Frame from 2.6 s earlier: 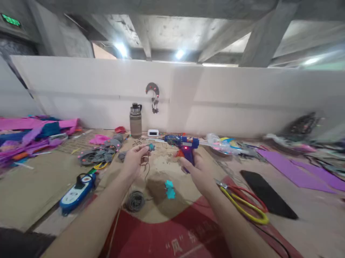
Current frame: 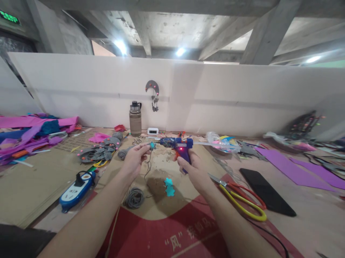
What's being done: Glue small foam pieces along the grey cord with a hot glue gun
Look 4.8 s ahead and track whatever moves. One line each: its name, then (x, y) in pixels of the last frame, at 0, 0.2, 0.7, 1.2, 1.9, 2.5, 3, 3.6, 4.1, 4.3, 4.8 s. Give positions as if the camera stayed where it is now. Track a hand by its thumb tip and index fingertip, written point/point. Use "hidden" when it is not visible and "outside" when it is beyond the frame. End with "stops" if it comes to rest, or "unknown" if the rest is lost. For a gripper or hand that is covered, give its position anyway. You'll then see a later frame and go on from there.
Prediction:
blue hot glue gun: (180, 145) (186, 144) (182, 158) (191, 163) (191, 163) (191, 163) (191, 163) (191, 163) (191, 163) hidden hidden
teal foam piece on grey cord: (153, 145) (153, 146) (154, 147) (160, 152) (162, 158) (167, 159) (165, 161) (165, 162) (163, 164) (165, 162) (167, 162)
left hand: (151, 146)/(150, 146) (151, 146)/(150, 146) (154, 147)/(152, 147) (157, 151)/(158, 150) (161, 157)/(162, 157) (166, 158)/(166, 160) (164, 157)/(164, 161) (163, 157)/(166, 160) (165, 161)/(165, 162) (163, 155)/(166, 159) (163, 156)/(165, 159)
right hand: (179, 156)/(178, 153) (185, 152)/(185, 149) (185, 158)/(188, 158) (160, 158)/(164, 151) (166, 156)/(167, 156) (171, 155)/(169, 156) (169, 157)/(167, 159) (169, 158)/(168, 161) (167, 160)/(167, 161) (170, 159)/(169, 161) (172, 159)/(171, 162)

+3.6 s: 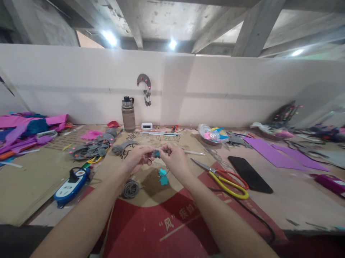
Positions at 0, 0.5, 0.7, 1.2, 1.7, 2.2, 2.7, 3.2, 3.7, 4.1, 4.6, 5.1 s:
left hand: (155, 149)/(158, 153) (158, 153)/(157, 154) (155, 148)/(158, 152) (155, 149)/(158, 152) (154, 148)/(153, 151) (153, 148)/(153, 149) (148, 145)/(147, 146) (147, 147)/(150, 147) (160, 155)/(163, 152) (159, 155)/(159, 159) (159, 151)/(157, 152) (159, 150)/(157, 151)
right hand: (161, 150)/(161, 153) (159, 152)/(159, 154) (162, 151)/(162, 153) (164, 151)/(164, 154) (166, 150)/(165, 152) (168, 150)/(167, 151) (168, 149)/(167, 151) (168, 149)/(167, 151) (164, 152)/(164, 154) (162, 153)/(161, 154) (162, 151)/(163, 148) (163, 150)/(164, 148)

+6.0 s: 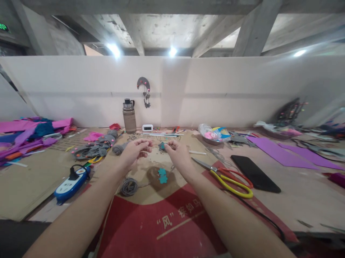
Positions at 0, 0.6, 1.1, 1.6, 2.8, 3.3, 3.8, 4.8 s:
blue hot glue gun: hidden hidden (182, 151) (182, 151) (173, 150) (169, 137) (166, 138) (161, 140)
teal foam piece on grey cord: (162, 146) (160, 148) (156, 144) (156, 144) (143, 137) (141, 138) (142, 139) (144, 141)
left hand: (150, 143)/(152, 142) (155, 145)/(157, 148) (154, 144)/(155, 145) (154, 144)/(155, 144) (142, 137)/(141, 138) (140, 138)/(139, 139) (142, 138)/(141, 140) (144, 139)/(143, 141)
right hand: (165, 144)/(166, 148) (162, 146)/(163, 150) (161, 147)/(161, 149) (158, 148)/(156, 157) (175, 155)/(176, 157) (168, 146)/(169, 143) unknown

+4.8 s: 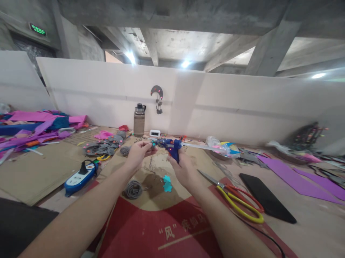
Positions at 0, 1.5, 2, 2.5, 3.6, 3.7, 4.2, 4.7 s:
blue hot glue gun: (171, 146) (182, 147) (177, 164) (177, 164) hidden hidden hidden hidden
teal foam piece on grey cord: (154, 145) (150, 141) (158, 144) (163, 146) (166, 152) stops
left hand: (153, 143)/(152, 145) (149, 141)/(148, 142) (157, 144)/(157, 143) (161, 147)/(161, 147) (167, 151)/(165, 149) (166, 152)/(166, 149) (168, 154)/(168, 150) (169, 153)/(168, 151)
right hand: (170, 155)/(170, 149) (178, 152)/(178, 154) (175, 153)/(179, 152) (165, 155)/(170, 151) (171, 152)/(170, 153) (172, 151)/(170, 153) (173, 152)/(169, 155) (171, 153)/(169, 158)

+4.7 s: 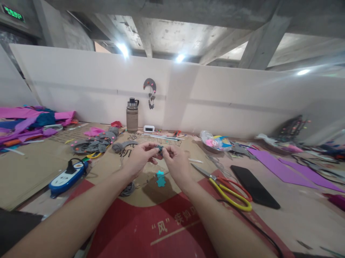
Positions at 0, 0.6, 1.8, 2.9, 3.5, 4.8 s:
left hand: (161, 149)/(160, 146) (161, 149)/(160, 148) (162, 152)/(162, 150) (161, 152)/(161, 152) (158, 146)/(161, 150) (146, 140)/(146, 139)

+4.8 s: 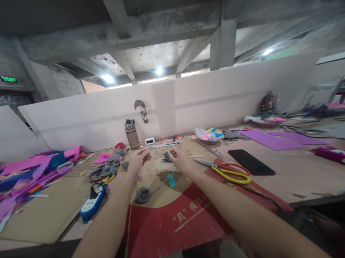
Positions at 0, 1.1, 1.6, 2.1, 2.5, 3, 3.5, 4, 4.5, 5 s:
left hand: (150, 151)/(149, 150) (164, 158)/(164, 157) (164, 159)/(164, 159) (164, 159)/(164, 160) (164, 159)/(164, 159) (163, 157)/(161, 158) (165, 159)/(163, 159) (165, 159)/(164, 161) (160, 154)/(160, 157) (162, 156)/(160, 155)
right hand: (169, 153)/(169, 156) (167, 153)/(166, 156) (167, 156)/(166, 157) (166, 156)/(165, 157) (166, 156)/(165, 157) (166, 154)/(165, 152) (168, 154)/(165, 155) (165, 160)/(163, 157) (168, 156)/(167, 159) (166, 155)/(168, 160)

